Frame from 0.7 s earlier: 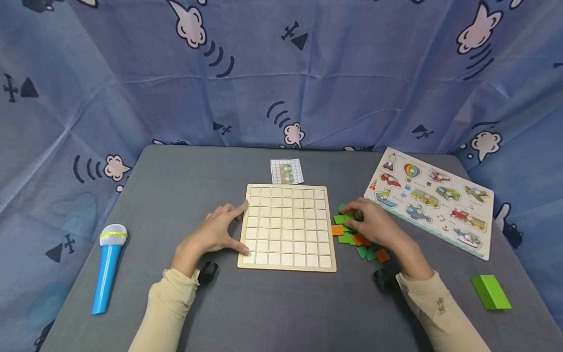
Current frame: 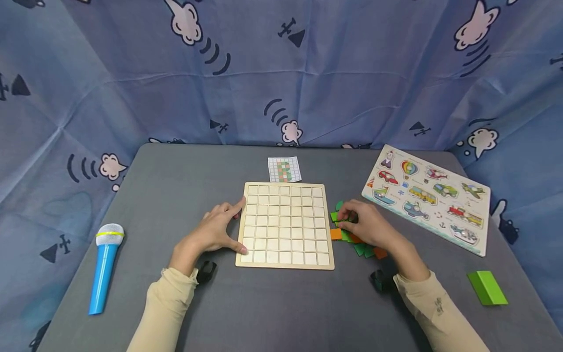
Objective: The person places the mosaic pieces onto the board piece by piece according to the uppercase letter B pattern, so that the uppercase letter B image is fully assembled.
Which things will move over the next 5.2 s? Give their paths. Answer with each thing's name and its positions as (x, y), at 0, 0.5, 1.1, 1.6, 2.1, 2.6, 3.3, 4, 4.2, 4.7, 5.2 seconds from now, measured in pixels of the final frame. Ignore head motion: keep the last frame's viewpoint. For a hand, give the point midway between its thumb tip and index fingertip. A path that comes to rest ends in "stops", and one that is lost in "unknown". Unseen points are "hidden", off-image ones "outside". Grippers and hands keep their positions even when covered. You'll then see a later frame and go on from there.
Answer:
orange square tile: (335, 234) (335, 236) (318, 219) (291, 207) (276, 196) (274, 199) stops
right hand: (346, 223) (344, 235) (329, 217) (301, 204) (286, 193) (283, 197) (286, 198) (317, 211) (331, 210) (353, 213) (355, 212)

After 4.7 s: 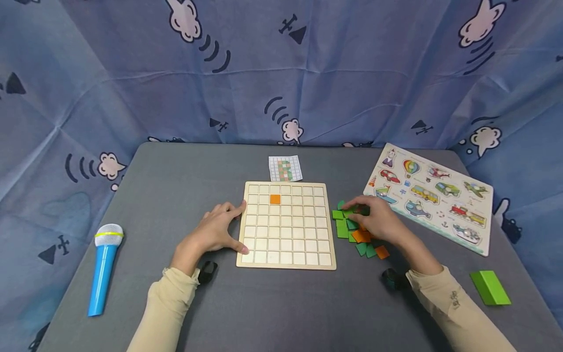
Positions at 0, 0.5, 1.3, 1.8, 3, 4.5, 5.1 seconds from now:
light green square tile: (348, 213) (347, 213) (337, 202) (307, 198) (286, 200) stops
right hand: (354, 212) (356, 212) (345, 201) (317, 196) (296, 197) (352, 203) (351, 205)

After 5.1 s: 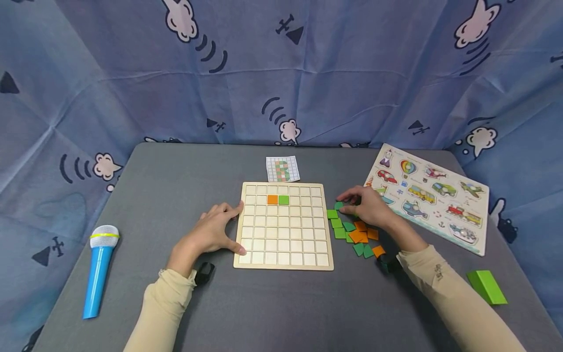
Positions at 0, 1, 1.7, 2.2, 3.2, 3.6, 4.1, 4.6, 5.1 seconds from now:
dark green quarter-circle tile: (339, 205) (319, 194) (297, 197) stops
right hand: (348, 206) (329, 194) (306, 195) (303, 199) (316, 199) (332, 203) (343, 212) (346, 216) (343, 216)

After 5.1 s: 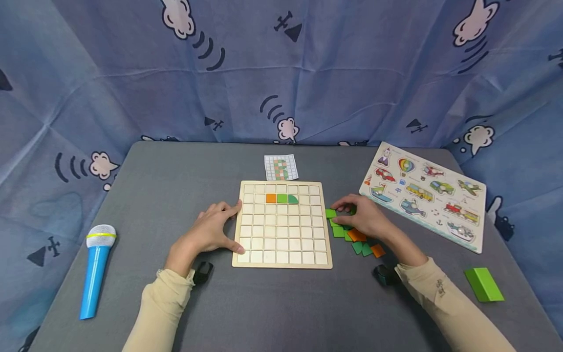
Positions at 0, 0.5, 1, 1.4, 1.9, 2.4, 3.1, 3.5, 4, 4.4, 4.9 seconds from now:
light green square tile: (331, 213) (330, 213) (326, 207) (303, 201) (280, 202) (270, 207) stops
right hand: (342, 215) (341, 215) (336, 208) (313, 202) (290, 203) (282, 209) (285, 206) (306, 206) (334, 218) (351, 228) (366, 229)

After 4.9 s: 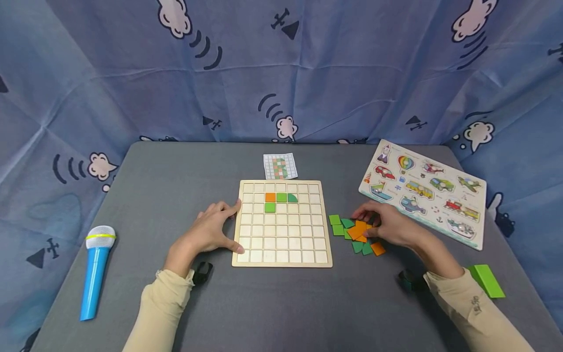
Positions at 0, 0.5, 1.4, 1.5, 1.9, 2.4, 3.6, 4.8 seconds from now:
orange square tile: (362, 226) (358, 219) (296, 204) (295, 204) (293, 207) stops
right hand: (365, 227) (362, 221) (307, 202) (306, 202) (304, 205) (303, 203) (358, 213) (359, 233)

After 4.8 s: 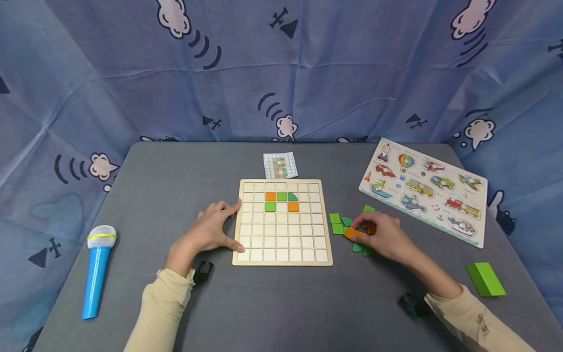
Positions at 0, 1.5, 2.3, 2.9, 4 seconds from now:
orange square tile: (351, 233) (270, 216) stops
right hand: (359, 231) (280, 214) (290, 216) (329, 208) (345, 214)

